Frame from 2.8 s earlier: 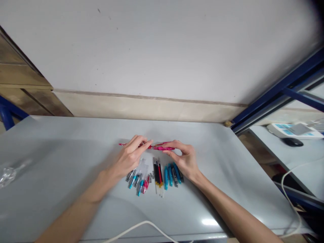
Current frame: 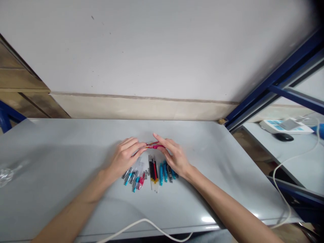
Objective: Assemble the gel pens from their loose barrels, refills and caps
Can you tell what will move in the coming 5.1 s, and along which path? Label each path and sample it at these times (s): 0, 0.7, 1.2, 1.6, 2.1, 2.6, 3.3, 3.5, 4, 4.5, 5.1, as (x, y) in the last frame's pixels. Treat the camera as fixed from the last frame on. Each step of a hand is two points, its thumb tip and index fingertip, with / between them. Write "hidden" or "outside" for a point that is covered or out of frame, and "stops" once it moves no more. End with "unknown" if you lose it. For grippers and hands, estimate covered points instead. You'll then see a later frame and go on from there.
red gel pen with cap: (147, 148) (147, 148) (149, 149) (149, 148) (148, 148) (148, 150) (150, 149) (151, 149) (159, 144) (156, 146) (156, 146)
left hand: (145, 148)/(146, 147) (146, 149)/(148, 148) (146, 150)/(148, 149) (146, 149)/(148, 148) (146, 150)/(148, 148) (146, 150)/(147, 151) (146, 150)/(147, 152) (146, 150)/(146, 152) (131, 144)/(131, 148) (132, 155)/(128, 157) (134, 153)/(129, 158)
right hand: (161, 147)/(154, 134) (163, 148)/(155, 139) (161, 150)/(157, 136) (161, 149)/(159, 134) (161, 148)/(159, 130) (161, 145)/(155, 139) (158, 147)/(158, 140) (159, 147)/(157, 146) (167, 140)/(165, 141) (156, 157)/(159, 161) (155, 156)/(163, 159)

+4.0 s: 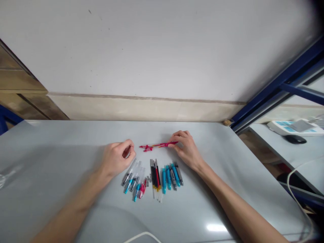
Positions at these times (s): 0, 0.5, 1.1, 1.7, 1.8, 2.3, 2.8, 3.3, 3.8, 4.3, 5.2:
clear pen barrel with gray grip: (129, 172) (129, 172) (129, 172) (126, 169) (126, 170) (127, 169) (128, 168) (134, 158) (138, 160) (138, 160) (136, 158)
black ink refill: (158, 175) (158, 175) (158, 175) hidden hidden hidden hidden (162, 165) (169, 156) (161, 150) (154, 151)
left hand: (131, 148)/(131, 152) (132, 160)/(129, 162) (134, 157)/(129, 162) (136, 155)/(126, 160) (136, 156)/(126, 161) (135, 154)/(127, 161) (136, 154)/(127, 161) (138, 154)/(129, 160) (148, 155)/(148, 153) (149, 157)/(148, 156) (146, 151)/(146, 150)
right hand: (169, 143)/(168, 144) (158, 162)/(162, 166) (157, 160)/(166, 164) (157, 159)/(166, 166) (156, 159)/(164, 165) (162, 156)/(163, 165) (159, 155)/(161, 160) (163, 156)/(167, 163) (169, 140)/(168, 146) (171, 138)/(170, 141) (167, 143)/(165, 145)

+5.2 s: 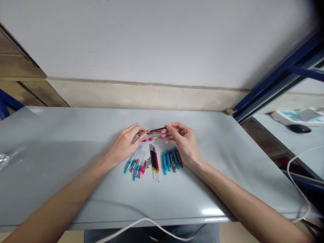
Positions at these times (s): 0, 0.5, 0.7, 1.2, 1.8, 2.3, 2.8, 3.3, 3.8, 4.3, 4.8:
clear pen barrel with gray grip: (136, 137) (138, 142) (139, 144) (136, 139) (137, 141) (132, 141) (136, 140) (136, 141) (137, 143) (136, 141) (133, 137)
black ink refill: (154, 131) (146, 139) hidden hidden hidden hidden hidden hidden hidden hidden hidden
small silver pen tip: hidden hidden hidden hidden hidden (151, 149) (158, 137) (155, 139) (154, 141) (156, 138) hidden
left hand: (146, 135)/(146, 134) (148, 140)/(150, 139) (150, 143)/(152, 143) (144, 135)/(145, 139) (146, 137)/(147, 140) (141, 135)/(142, 140) (138, 139)/(146, 141) (141, 139)/(148, 142) (146, 140)/(150, 143) (151, 143)/(150, 146) (144, 136)/(148, 136)
right hand: (167, 125)/(165, 128) (156, 137)/(157, 142) (154, 139)/(156, 145) (149, 163)/(148, 159) (148, 162)/(148, 158) (154, 149)/(155, 151) (161, 136)/(160, 136) (159, 139)/(157, 141) (157, 140)/(156, 141) (159, 136)/(161, 148) (182, 170)/(176, 140)

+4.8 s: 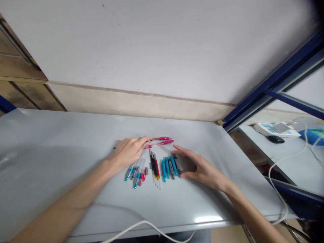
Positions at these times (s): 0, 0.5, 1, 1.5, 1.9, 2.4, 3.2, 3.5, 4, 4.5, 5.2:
clear pen barrel with gray grip: (134, 144) (134, 145) (133, 147) (139, 149) (139, 150) (138, 150) (141, 150) (143, 151) (149, 149) (149, 152) (151, 147)
gray pen cap: (178, 167) (179, 139) (175, 144) (166, 144) (165, 147) (164, 147) (167, 147) (167, 147) (166, 148) (166, 151) (168, 148)
left hand: (144, 143)/(148, 143) (148, 145)/(150, 145) (147, 144)/(148, 147) (152, 148)/(153, 150) (151, 149)/(153, 151) (152, 148)/(154, 150) (152, 150)/(154, 151) (153, 151)/(158, 148) (146, 152)/(164, 140) (153, 151)/(156, 149) (152, 148)/(155, 147)
right hand: (181, 177)/(175, 148) (180, 124)/(177, 140) (172, 134)/(166, 144) (164, 145)/(163, 144) (164, 143)/(162, 147) (164, 143)/(163, 147) (165, 145)/(164, 146) (164, 144)/(163, 147) (162, 150)/(161, 153) (164, 147)/(161, 151) (164, 145)/(164, 152)

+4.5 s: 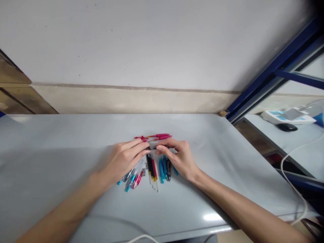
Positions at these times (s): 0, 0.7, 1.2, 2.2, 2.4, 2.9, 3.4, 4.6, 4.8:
clear pen barrel with gray grip: (143, 152) (146, 147) (146, 147) (147, 145) (148, 146) (148, 144) (150, 144) stops
gray pen cap: (158, 150) (160, 145) (161, 145) (162, 145) (163, 145) (163, 143) (166, 142) hidden hidden
left hand: (147, 150)/(151, 147) (146, 147)/(150, 146) (147, 147)/(149, 147) (147, 146)/(145, 147) (148, 148)/(147, 147) (146, 146)/(147, 145) (143, 148)/(146, 146) (128, 159)/(121, 160) (129, 158)/(123, 159)
right hand: (158, 146)/(156, 150) (159, 143)/(159, 150) (160, 143)/(161, 149) (163, 138)/(167, 151) (163, 136)/(171, 153) (164, 136)/(167, 149) (167, 141)/(166, 143) (153, 160)/(158, 162) (157, 155)/(159, 159)

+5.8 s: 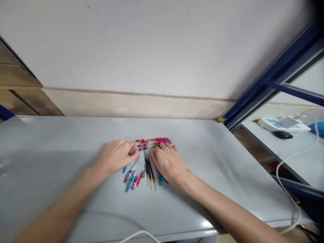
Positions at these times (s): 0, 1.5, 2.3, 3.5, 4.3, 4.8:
clear pen barrel with blue grip: (130, 157) (130, 147) (137, 150) (129, 149) (134, 151) (134, 153)
red ink refill: hidden (171, 140) (157, 143) hidden hidden hidden
left hand: (135, 149)/(128, 155) (137, 145)/(133, 149) (145, 150)/(147, 151) (140, 143)/(139, 149) (143, 147)/(142, 153) (143, 148)/(142, 154)
right hand: (152, 152)/(157, 156) (168, 129)/(167, 139) (166, 136)/(163, 142) (142, 181)/(142, 170) (143, 170)/(143, 166) (143, 174)/(142, 169)

